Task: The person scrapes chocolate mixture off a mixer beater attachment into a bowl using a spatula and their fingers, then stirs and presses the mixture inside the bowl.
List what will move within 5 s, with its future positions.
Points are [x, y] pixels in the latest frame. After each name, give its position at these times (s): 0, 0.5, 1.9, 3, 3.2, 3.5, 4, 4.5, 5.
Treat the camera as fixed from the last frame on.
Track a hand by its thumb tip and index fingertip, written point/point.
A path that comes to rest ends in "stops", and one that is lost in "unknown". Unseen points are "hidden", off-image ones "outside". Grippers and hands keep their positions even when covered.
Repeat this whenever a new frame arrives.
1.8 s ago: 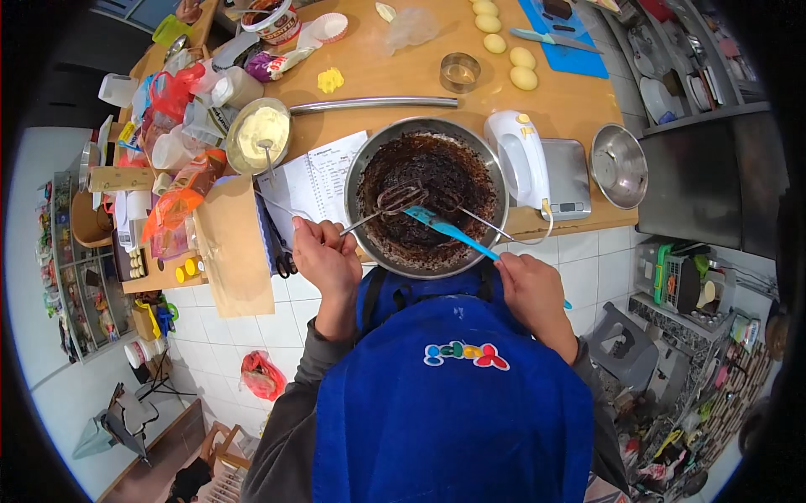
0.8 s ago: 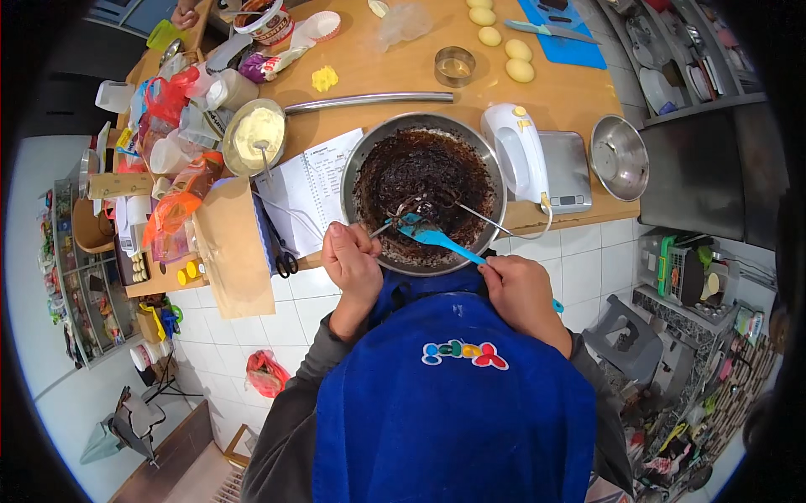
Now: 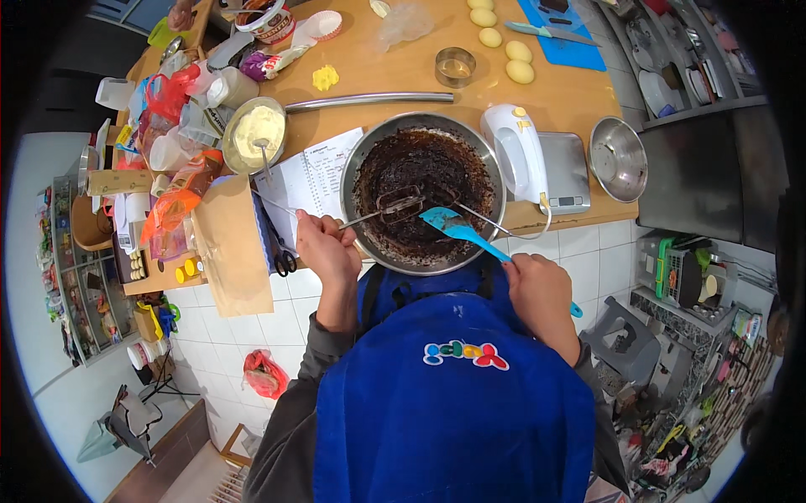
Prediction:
blue silicone spatula: [481, 243] [494, 237] [470, 226] [472, 226] [474, 225] [482, 226] [499, 217] [472, 234] [468, 230]
metal mixer beater: [380, 211] [372, 201] [392, 220] [366, 195] [365, 196] [371, 203] [367, 219] [374, 213] [388, 215]
left hand: [295, 210]/[316, 231] [294, 216]/[305, 232] [312, 201]/[316, 229] [303, 215]/[307, 232] [303, 214]/[306, 232] [305, 212]/[308, 231] [294, 210]/[301, 235] [293, 208]/[303, 237] [334, 219]/[335, 247]
right hand: [507, 264]/[517, 271] [521, 263]/[528, 268] [499, 247]/[501, 255] [505, 257]/[506, 259] [506, 255]/[506, 258] [513, 253]/[516, 258] [525, 247]/[524, 251] [509, 258]/[513, 258] [495, 254]/[506, 257]

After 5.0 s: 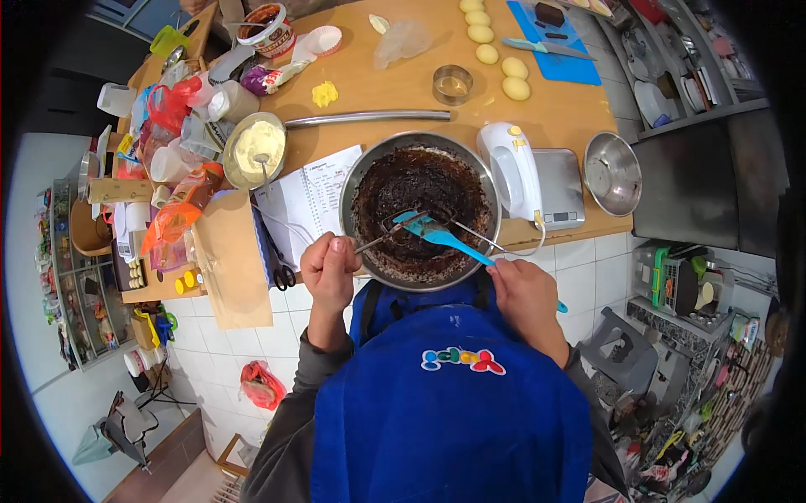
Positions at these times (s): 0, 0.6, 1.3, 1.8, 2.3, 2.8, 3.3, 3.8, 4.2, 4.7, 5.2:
blue silicone spatula: [463, 248] [478, 240] [474, 253] [477, 252] [481, 248] [471, 250] [481, 246] [480, 243] [483, 243] [474, 239] [482, 248]
metal mixer beater: [387, 234] [389, 241] [397, 254] [389, 253] [392, 250] [399, 258] [389, 249] [394, 251] [404, 259] [409, 253] [364, 224]
left hand: [335, 238]/[334, 264] [373, 270]/[336, 279] [395, 317]/[348, 307] [402, 312]/[357, 307] [410, 316]/[369, 311] [418, 319]/[375, 317] [408, 298]/[365, 307] [410, 302]/[367, 310] [424, 318]/[383, 321] [428, 316]/[389, 319] [309, 207]/[301, 242]
right hand: [490, 271]/[501, 274] [510, 265]/[510, 267] [501, 265]/[505, 268] [508, 269]/[518, 272] [515, 264]/[525, 267] [502, 265]/[510, 266] [510, 263]/[518, 264] [508, 263]/[513, 268] [509, 253]/[506, 265] [495, 248]/[497, 247] [510, 273]/[507, 259]

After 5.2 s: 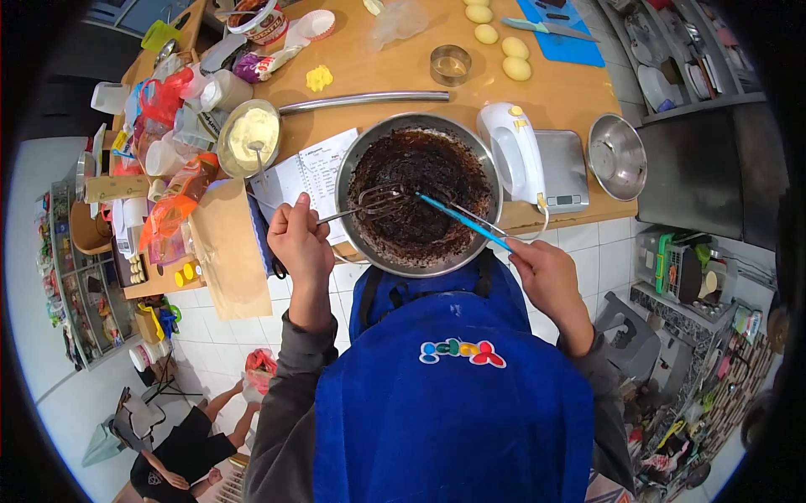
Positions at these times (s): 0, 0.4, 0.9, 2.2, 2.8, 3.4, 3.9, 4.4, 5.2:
blue silicone spatula: [484, 233] [473, 236] [457, 241] [482, 228] [471, 231] [478, 243] [483, 234] [468, 241] [475, 220]
metal mixer beater: [360, 209] [371, 208] [377, 210] [365, 200] [377, 211] [370, 206] [368, 201] [369, 200] [356, 202]
left hand: [302, 193]/[295, 229] [305, 194]/[301, 214] [308, 194]/[308, 211] [292, 204]/[297, 213] [306, 202]/[308, 224] [302, 205]/[306, 220] [295, 207]/[300, 214] [297, 214]/[302, 223] [298, 217]/[301, 235]
right hand: [513, 258]/[509, 244] [503, 264]/[498, 248] [496, 272]/[487, 250] [512, 261]/[509, 245] [507, 256]/[495, 233] [516, 271]/[511, 256] [508, 263]/[506, 253] [486, 264]/[476, 257] [491, 253]/[481, 240]

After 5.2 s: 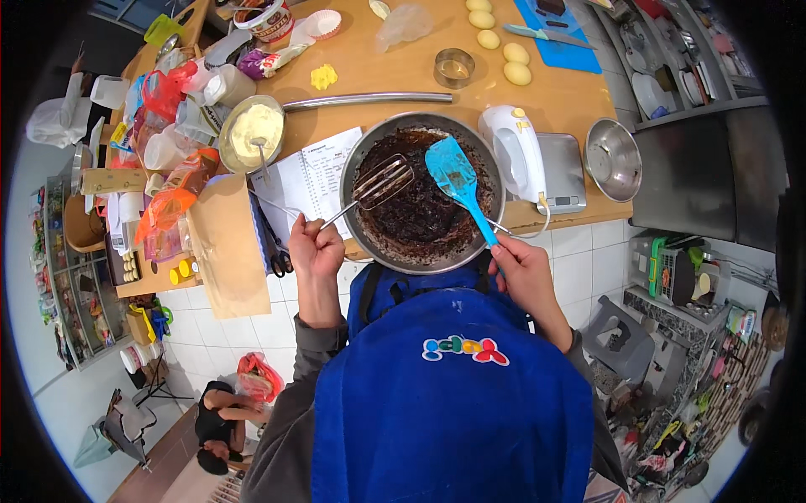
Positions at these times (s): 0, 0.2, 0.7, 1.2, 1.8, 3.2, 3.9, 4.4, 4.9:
blue silicone spatula: [479, 218] [475, 214] [471, 218] [466, 215] [468, 211] [477, 207] [489, 203] [478, 219] [466, 242]
metal mixer beater: [359, 200] [361, 203] [361, 209] [365, 212] [366, 212] [362, 211] [375, 212] [375, 223] [383, 237]
left hand: [300, 214]/[304, 231] [303, 215]/[306, 234] [306, 218]/[307, 236] [309, 221]/[310, 239] [310, 220]/[311, 236] [303, 221]/[308, 244] [271, 226]/[298, 243] [369, 265]/[323, 264] [405, 295]/[360, 291]
right hand: [494, 249]/[484, 237] [491, 249]/[481, 236] [488, 252]/[481, 236] [488, 248]/[487, 230] [487, 245]/[487, 228] [493, 242]/[493, 228] [505, 239]/[506, 224] [519, 248]/[513, 233] [508, 260]/[500, 250]

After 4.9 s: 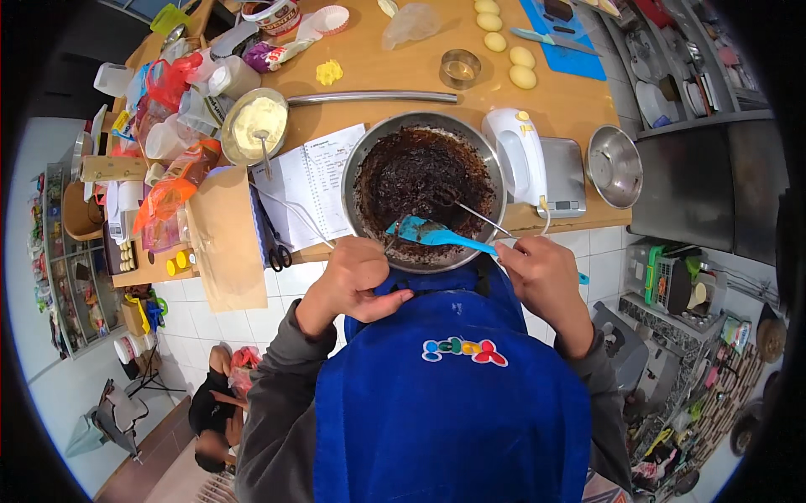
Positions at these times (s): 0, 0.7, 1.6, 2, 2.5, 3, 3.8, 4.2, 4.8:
blue silicone spatula: [466, 243] [452, 241] [460, 237] [458, 230] [459, 234] [481, 221] [472, 238] [467, 238] [480, 237]
metal mixer beater: [384, 234] [379, 213] [384, 210] [373, 201] [382, 196] [387, 198] [413, 214] [417, 215] [372, 199]
left hand: [404, 293]/[359, 288] [367, 216]/[368, 219] [367, 221]/[369, 215] [356, 216]/[358, 204] [364, 225]/[369, 214] [365, 229]/[369, 219] [392, 249]/[399, 239] [397, 247]/[404, 236] [360, 205]/[359, 201]
right hand: [507, 262]/[500, 251] [480, 268]/[478, 257] [483, 264]/[482, 255] [490, 265]/[488, 250] [494, 264]/[493, 250] [512, 250]/[512, 236] [500, 261]/[500, 251] [490, 261]/[493, 256] [509, 267]/[509, 253]

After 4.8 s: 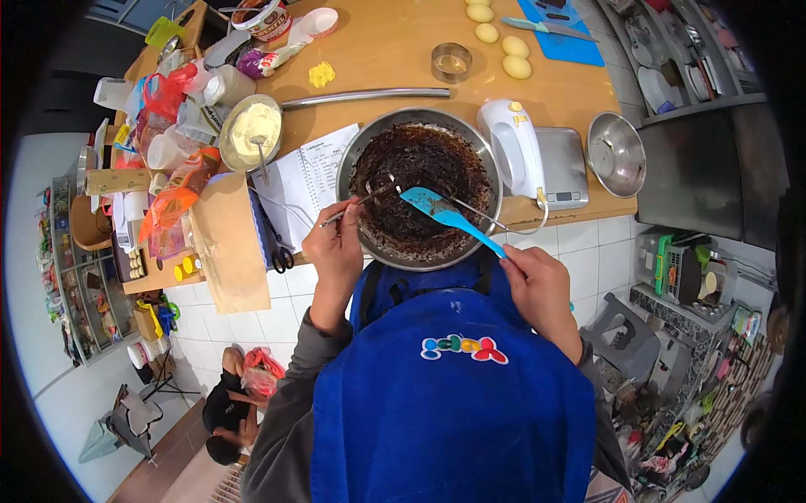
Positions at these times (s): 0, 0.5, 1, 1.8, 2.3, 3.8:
blue silicone spatula: [475, 233] [454, 227] [456, 229] [455, 238] [479, 226] [473, 230]
right hand: [506, 262]/[506, 248] [488, 261]/[484, 247] [492, 260]/[488, 249] [485, 265]/[481, 257] [510, 253]/[511, 244] [503, 259]/[501, 253]

